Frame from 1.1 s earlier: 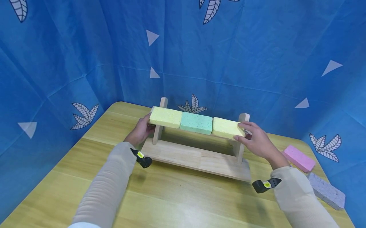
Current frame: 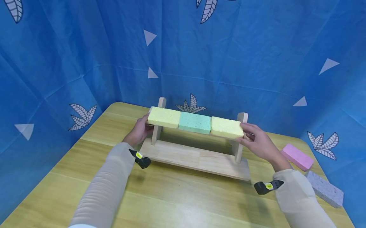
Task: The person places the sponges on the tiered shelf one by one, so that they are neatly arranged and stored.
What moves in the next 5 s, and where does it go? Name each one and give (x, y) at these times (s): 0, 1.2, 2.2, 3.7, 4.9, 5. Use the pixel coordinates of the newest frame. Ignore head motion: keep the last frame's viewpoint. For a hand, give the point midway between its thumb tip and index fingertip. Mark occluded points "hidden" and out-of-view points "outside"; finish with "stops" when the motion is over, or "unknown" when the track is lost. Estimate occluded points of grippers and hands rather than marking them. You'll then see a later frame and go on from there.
right hand: (238, 131) (262, 149) (298, 170) (296, 183) (292, 182) (291, 183)

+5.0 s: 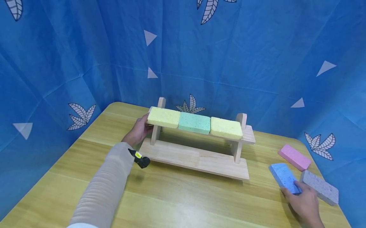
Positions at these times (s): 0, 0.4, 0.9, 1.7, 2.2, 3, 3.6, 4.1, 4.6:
blue sponge: (285, 178) (279, 177) (272, 170) (252, 166) (249, 167) (231, 169) (218, 168) (212, 167) (203, 163)
right hand: (289, 183) (285, 182) (278, 175) (258, 172) (256, 171) (238, 174) (227, 173) (219, 170) (212, 167)

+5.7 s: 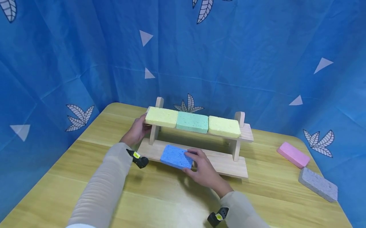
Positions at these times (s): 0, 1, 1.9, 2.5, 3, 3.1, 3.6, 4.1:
blue sponge: (177, 157) (158, 154) (154, 152) stops
right hand: (185, 160) (166, 156) (163, 154) (163, 153) (163, 154) (163, 154) (172, 153) (190, 152)

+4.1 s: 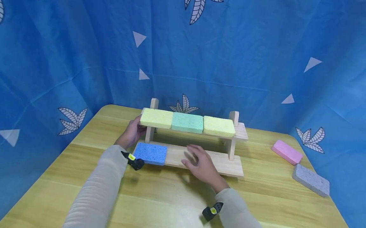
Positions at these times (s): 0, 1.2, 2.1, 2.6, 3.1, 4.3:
right hand: (185, 153) (238, 156) (292, 162) (325, 171) (324, 180) (319, 186)

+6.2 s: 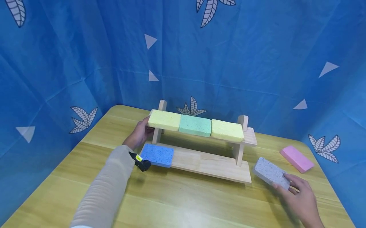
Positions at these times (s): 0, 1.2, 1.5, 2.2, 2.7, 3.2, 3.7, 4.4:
gray sponge: (272, 174) (229, 168) (222, 168) (208, 164) (197, 161) (190, 160) stops
right hand: (279, 178) (236, 171) (230, 171) (216, 166) (204, 163) (197, 162) stops

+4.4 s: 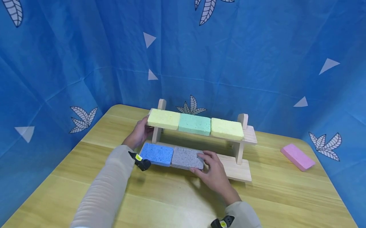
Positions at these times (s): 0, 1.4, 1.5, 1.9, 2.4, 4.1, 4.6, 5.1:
right hand: (195, 161) (235, 160) (238, 159) (265, 156) (293, 157) (300, 160) (301, 162) unknown

